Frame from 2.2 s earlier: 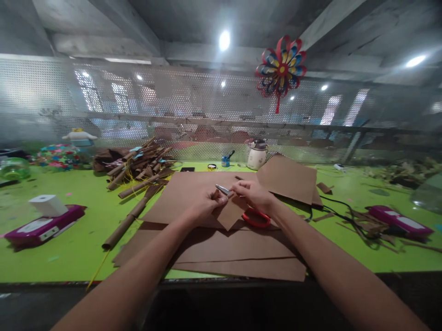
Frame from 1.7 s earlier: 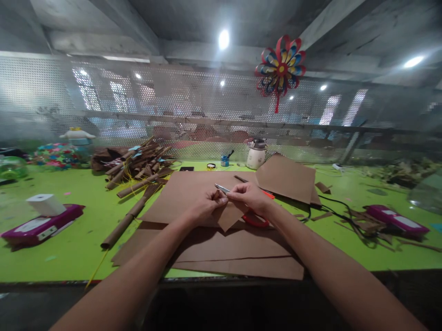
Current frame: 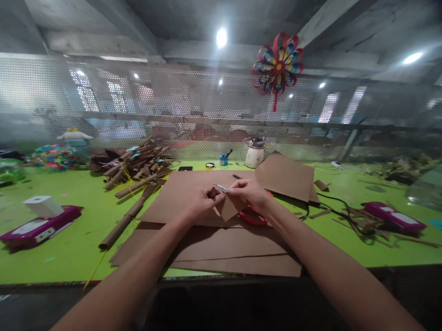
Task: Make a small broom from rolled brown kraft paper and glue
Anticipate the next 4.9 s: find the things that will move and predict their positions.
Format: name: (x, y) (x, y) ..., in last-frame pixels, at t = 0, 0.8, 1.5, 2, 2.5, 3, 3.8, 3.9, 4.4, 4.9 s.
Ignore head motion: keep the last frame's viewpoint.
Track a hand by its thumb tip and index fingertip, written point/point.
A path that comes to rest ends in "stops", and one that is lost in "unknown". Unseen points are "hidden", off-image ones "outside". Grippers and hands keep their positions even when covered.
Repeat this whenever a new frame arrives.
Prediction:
small folded kraft paper piece: (229, 207) (220, 194) (219, 210) (218, 215) (220, 215) (219, 214) (220, 204) (220, 203) (222, 210) (222, 210)
short rolled kraft paper tube: (211, 193) (209, 196) (207, 198) (210, 204) (212, 207) (213, 207) (205, 195) (204, 195) (207, 194) (208, 193)
right hand: (229, 192)/(231, 192) (234, 196)/(232, 197) (225, 209)/(223, 211) (224, 212)/(222, 215) (227, 213)/(228, 215) (226, 218)/(228, 218) (231, 202)/(221, 194) (231, 201)/(221, 194) (225, 197)/(225, 200) (225, 196)/(225, 199)

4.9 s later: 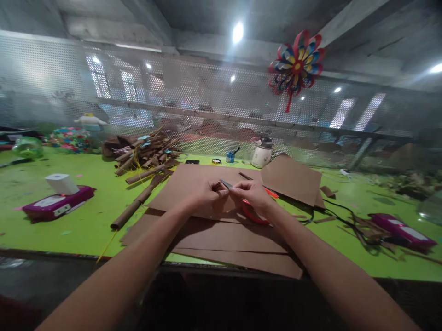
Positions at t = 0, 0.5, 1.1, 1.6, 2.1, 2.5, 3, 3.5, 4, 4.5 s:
small folded kraft paper piece: (228, 204) (229, 206) (228, 207) (228, 205) (235, 199) (224, 210) (221, 211) (222, 210) (223, 205) (223, 206)
short rolled kraft paper tube: (215, 187) (215, 186) (211, 188) (212, 188) (212, 185) (205, 177) (215, 198) (216, 199) (214, 193) (212, 192)
left hand: (230, 193)/(225, 198) (231, 196)/(226, 201) (225, 200)/(216, 200) (224, 199)/(216, 201) (227, 196)/(227, 199) (222, 184)/(224, 187) (219, 210)/(216, 210) (216, 209)/(212, 211) (218, 206)/(214, 209) (222, 203)/(217, 205)
right hand: (233, 191)/(232, 194) (233, 192)/(233, 197) (235, 190)/(234, 196) (237, 188)/(237, 194) (240, 197)/(230, 186) (233, 201)/(231, 205) (227, 208)/(226, 212) (232, 210)/(232, 213) (234, 206)/(235, 207) (235, 200)/(233, 202)

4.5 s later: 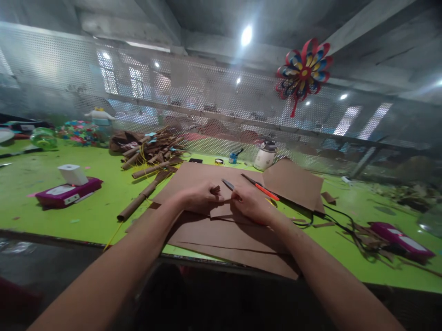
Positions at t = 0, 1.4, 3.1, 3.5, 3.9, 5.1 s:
small folded kraft paper piece: (224, 204) (231, 207) (229, 214) (223, 208) (222, 211) (225, 205)
right hand: (237, 200)/(235, 202) (234, 198)/(236, 201) (235, 208)/(235, 213) (228, 207)/(227, 209) (228, 208)/(225, 210) (233, 207)/(234, 207)

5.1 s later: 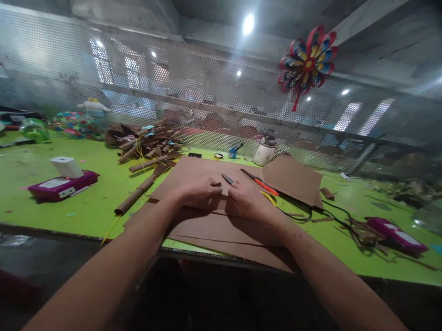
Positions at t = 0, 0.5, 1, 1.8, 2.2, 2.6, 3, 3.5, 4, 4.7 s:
small folded kraft paper piece: (224, 200) (224, 192) (228, 198) (227, 193) (230, 192) (230, 196) (223, 201) (222, 202) (222, 205) (226, 204)
short rolled kraft paper tube: hidden (214, 184) (216, 182) (213, 180) (214, 177) (208, 171) (216, 184) (216, 188) (221, 194) (222, 196)
right hand: (232, 202)/(233, 201) (233, 197)/(226, 189) (231, 191)/(233, 198) (239, 187)/(238, 192) (238, 190)/(231, 184) (235, 192)/(231, 194) (227, 202)/(224, 204) (227, 202)/(225, 204) (228, 205)/(227, 207) (233, 206)/(236, 208)

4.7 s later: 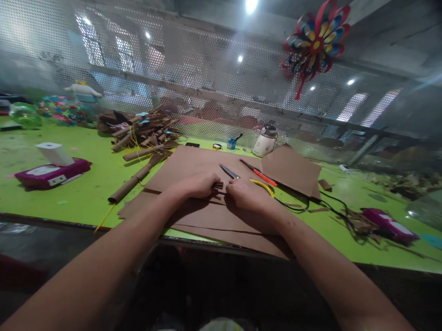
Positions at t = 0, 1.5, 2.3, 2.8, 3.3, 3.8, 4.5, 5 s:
small folded kraft paper piece: (222, 194) (225, 187) (224, 187) (227, 184) (232, 180) (223, 191) (219, 192) (220, 195)
short rolled kraft paper tube: (218, 186) (214, 171) (213, 170) (212, 170) (210, 166) (208, 163) (214, 182) (215, 184)
left hand: (215, 193)/(212, 195) (226, 182)/(223, 184) (225, 184)/(218, 184) (225, 182)/(216, 184) unknown
right hand: (230, 196)/(233, 198) (228, 178)/(230, 184) (229, 180)/(228, 183) (234, 174)/(234, 178) (237, 179)/(229, 172) (229, 190)/(226, 193) (221, 194)/(218, 195) (227, 195)/(224, 196)

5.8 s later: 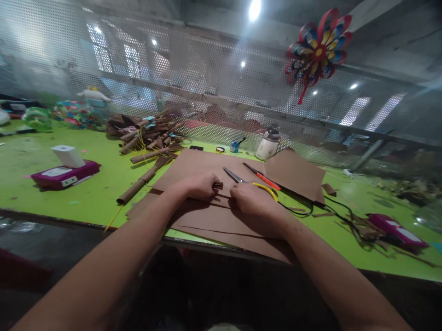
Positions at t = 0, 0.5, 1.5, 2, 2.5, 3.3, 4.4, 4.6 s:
small folded kraft paper piece: (224, 197) (227, 186) (231, 188) (230, 186) (236, 184) (223, 195) stops
short rolled kraft paper tube: (218, 186) (215, 174) (217, 175) (216, 175) (218, 170) (218, 184) stops
left hand: (214, 195)/(214, 197) (227, 186)/(221, 188) (228, 188)/(225, 188) (224, 186)/(222, 187) (231, 185)/(229, 188) (221, 198)/(218, 198) (219, 193)/(216, 194) (217, 192)/(214, 195)
right hand: (235, 200)/(238, 201) (237, 186)/(235, 186) (234, 183)/(236, 185) (239, 180)/(238, 184) (244, 185)/(235, 178) (227, 197)/(223, 198) (229, 195)/(227, 197) (233, 195)/(231, 199)

